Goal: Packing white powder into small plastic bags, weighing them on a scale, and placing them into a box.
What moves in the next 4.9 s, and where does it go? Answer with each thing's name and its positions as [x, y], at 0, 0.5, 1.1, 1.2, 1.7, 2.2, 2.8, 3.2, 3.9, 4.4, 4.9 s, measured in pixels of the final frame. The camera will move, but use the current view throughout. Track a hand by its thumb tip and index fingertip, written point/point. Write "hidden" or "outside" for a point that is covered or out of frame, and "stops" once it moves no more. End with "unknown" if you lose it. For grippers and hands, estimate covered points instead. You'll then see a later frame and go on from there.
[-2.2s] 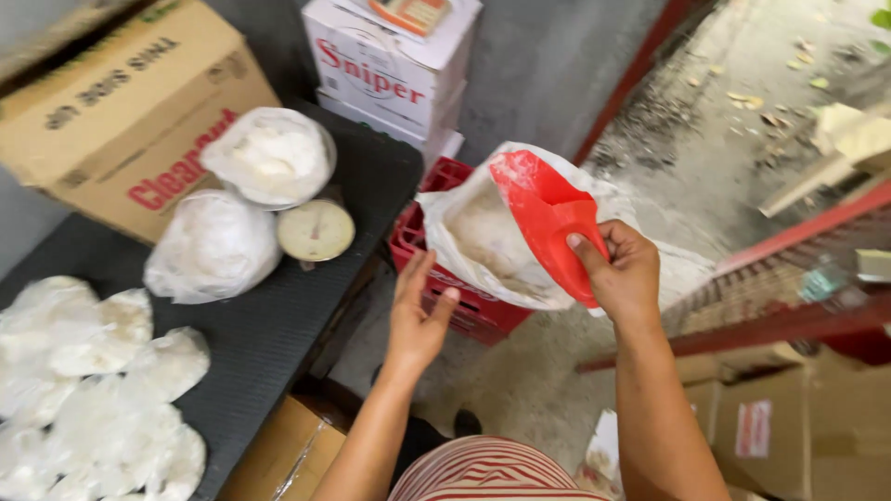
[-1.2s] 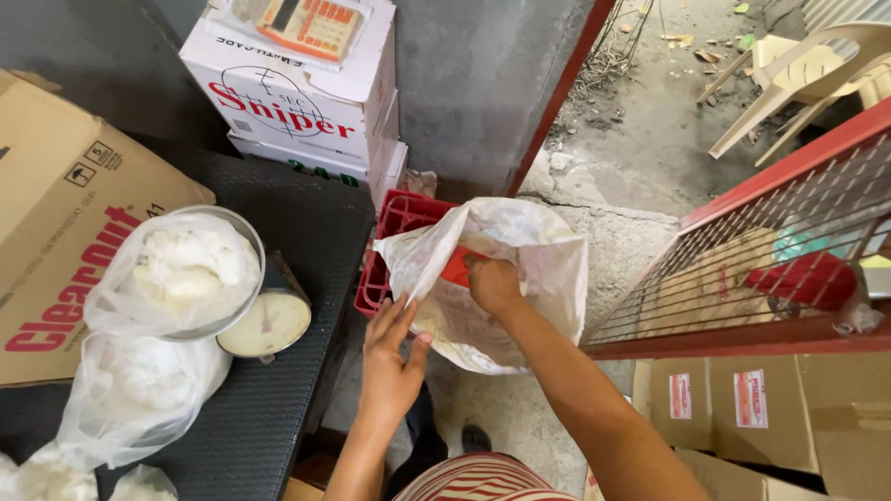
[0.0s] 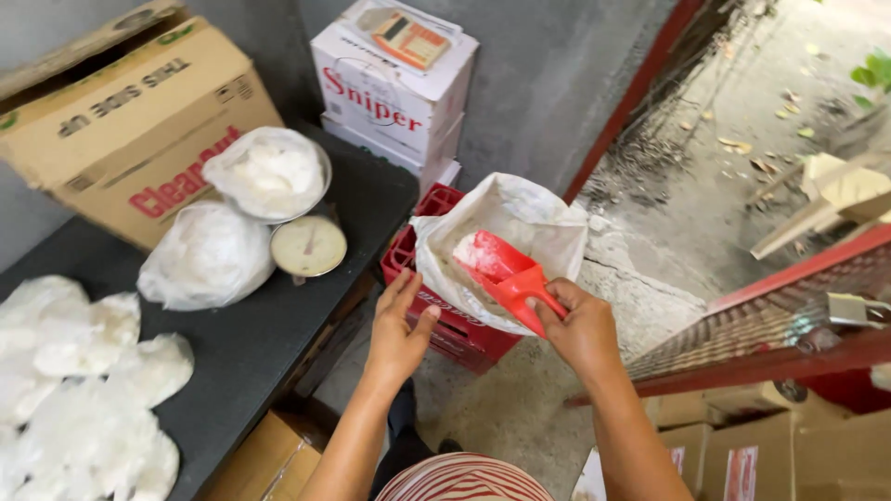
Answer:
red plastic scoop: [507, 276] [395, 243] [263, 165] [259, 162] [327, 180] [500, 230] [498, 269] [491, 263] [490, 260] [512, 259] [450, 245]
left hand: [434, 310]/[417, 276] [341, 304]/[316, 274] [237, 238]/[216, 212] [240, 224]/[220, 200] [288, 242]/[267, 214] [430, 282]/[414, 249] [455, 286]/[444, 253] [459, 290]/[450, 255] [463, 281]/[450, 241] [449, 278]/[424, 238] [379, 299]/[345, 265]
right hand: [531, 301]/[539, 296] [433, 262]/[443, 251] [283, 175]/[288, 162] [283, 178]/[287, 163] [355, 197]/[371, 186] [529, 249]/[536, 247] [517, 275]/[518, 267] [508, 270]/[505, 265] [509, 279]/[512, 269] [546, 286]/[552, 278] [492, 262]/[498, 247]

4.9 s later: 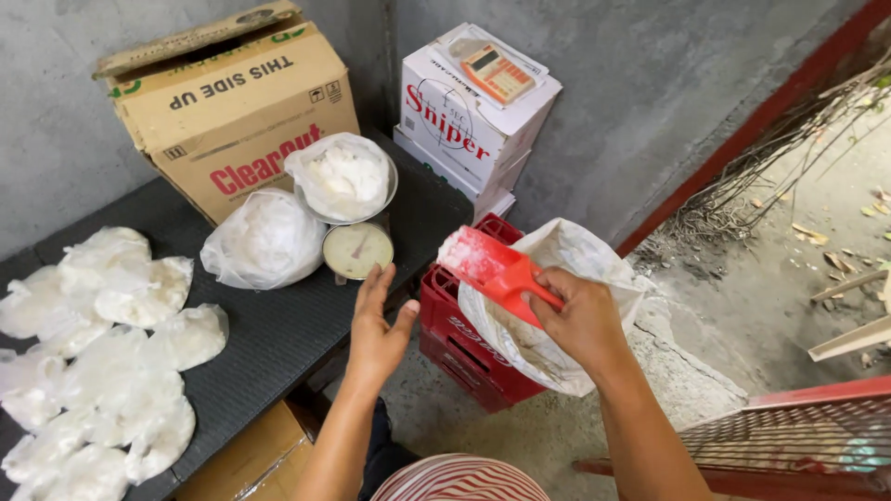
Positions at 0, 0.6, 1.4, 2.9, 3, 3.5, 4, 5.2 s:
red plastic scoop: [493, 270] [351, 174] [355, 152] hidden hidden hidden hidden hidden
left hand: [413, 305]/[389, 265] [313, 228]/[295, 199] [298, 212]/[282, 182] [364, 251]/[349, 218] [344, 231]/[326, 200] [292, 185]/[288, 165] [335, 182]/[271, 165] [319, 164]/[338, 176]
right hand: [529, 296]/[538, 283] [377, 191]/[382, 178] [375, 170]/[378, 154] [430, 220]/[435, 206] [397, 202]/[404, 183] [374, 140]/[380, 136] [357, 146]/[370, 120] [355, 158]/[367, 160]

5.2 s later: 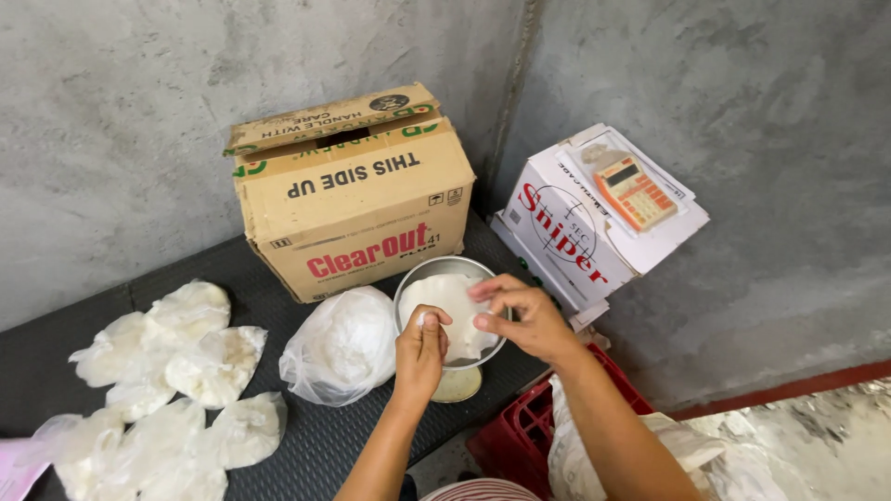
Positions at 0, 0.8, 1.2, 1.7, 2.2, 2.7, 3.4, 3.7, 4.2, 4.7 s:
left hand: [432, 314]/[448, 325] [407, 291]/[428, 295] [466, 294]/[471, 275] [444, 317]/[450, 320] [439, 320]/[446, 323] [429, 309]/[435, 320] [452, 316]/[444, 322] [444, 310]/[434, 315] [445, 314]/[436, 318] [452, 318]/[445, 321]
right hand: [479, 322]/[493, 324] [456, 300]/[447, 286] [449, 339]/[437, 322] [453, 321]/[449, 318] [453, 331]/[448, 326] [450, 333]/[446, 323] [450, 302]/[459, 302] [455, 313]/[468, 297] [459, 324]/[447, 305] [457, 337]/[463, 327]

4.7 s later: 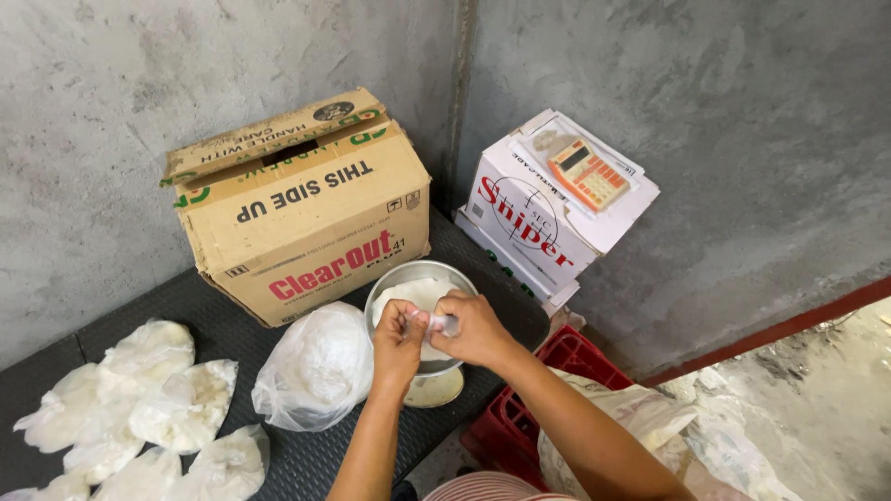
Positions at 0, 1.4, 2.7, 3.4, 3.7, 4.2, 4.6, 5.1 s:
left hand: [427, 313]/[420, 317] [399, 276]/[396, 276] [417, 314]/[416, 284] [379, 284]/[399, 263] [387, 274]/[388, 273] [399, 304]/[402, 297] [414, 295]/[412, 294] [414, 305]/[412, 300]
right hand: [434, 332]/[439, 321] [453, 322]/[448, 313] [445, 318]/[416, 285] [433, 335]/[429, 310] [445, 330]/[443, 322] [457, 307]/[458, 304] [434, 301]/[430, 286] [422, 302]/[429, 292]

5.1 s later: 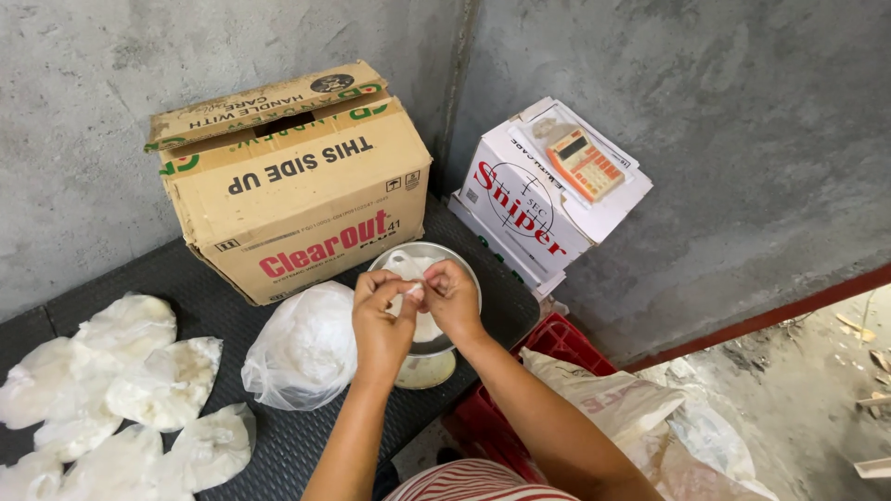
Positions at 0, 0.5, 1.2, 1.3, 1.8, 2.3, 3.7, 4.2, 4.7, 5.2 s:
small plastic bag of white powder: [420, 292] [418, 290] [414, 299] [415, 297] [414, 298] [415, 296] [415, 302] [416, 301] [417, 296] [418, 269]
left hand: [414, 290]/[412, 285] [431, 298]/[429, 287] [396, 287]/[398, 280] [398, 296]/[409, 284] [410, 291]/[406, 287] [409, 302]/[408, 299] [408, 297]/[407, 294] [411, 297]/[407, 293] [409, 310]/[406, 291] [389, 262]/[377, 261]
right hand: [418, 287]/[425, 277] [417, 296]/[413, 298] [420, 279]/[411, 282] [422, 277]/[414, 281] [412, 297]/[424, 288] [414, 299]/[410, 288] [420, 307]/[425, 292] [422, 311]/[430, 308] [432, 308]/[429, 290] [418, 247]/[413, 241]

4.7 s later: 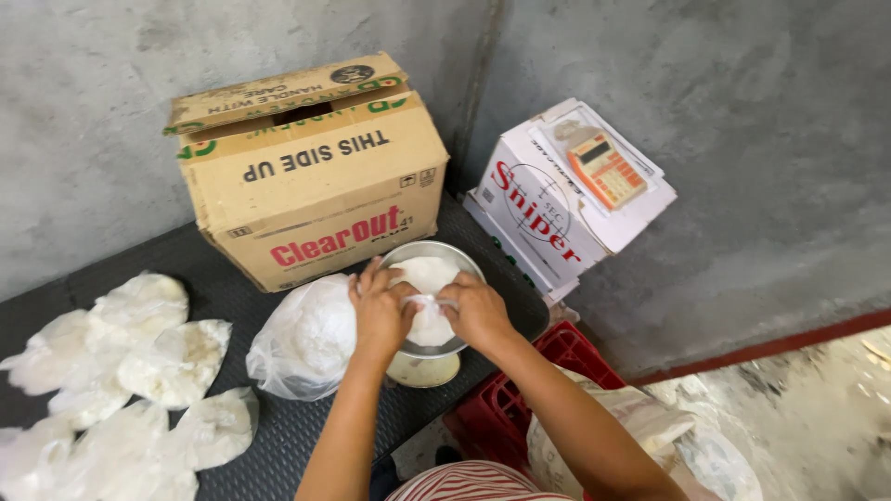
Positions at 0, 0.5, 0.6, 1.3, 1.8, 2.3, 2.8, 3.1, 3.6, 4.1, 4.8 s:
small plastic bag of white powder: [426, 296] [431, 268] [405, 281] [219, 429] [181, 434] [196, 424] stops
weighing scale with metal bowl: [426, 349] [426, 349] [426, 349] [426, 349] [426, 349] [426, 349] [426, 349] [412, 280] [445, 290] stops
left hand: [418, 311]/[416, 292] [402, 263]/[390, 260] [369, 278]/[355, 276] [142, 462]/[126, 465] [90, 452]/[78, 453] [104, 426]/[86, 410] [216, 311]/[207, 290] [365, 334]/[367, 321] [344, 297]/[378, 299] [351, 289]/[390, 296] [352, 292]/[391, 300]
right hand: [441, 310]/[439, 292] [431, 249]/[427, 243] [400, 263]/[395, 254] [178, 436]/[178, 433] [121, 432]/[118, 428] [147, 419]/[133, 412] [242, 325]/[235, 300] [439, 263]/[441, 240] [499, 245]/[479, 267] [502, 257]/[473, 281] [509, 261]/[473, 287]

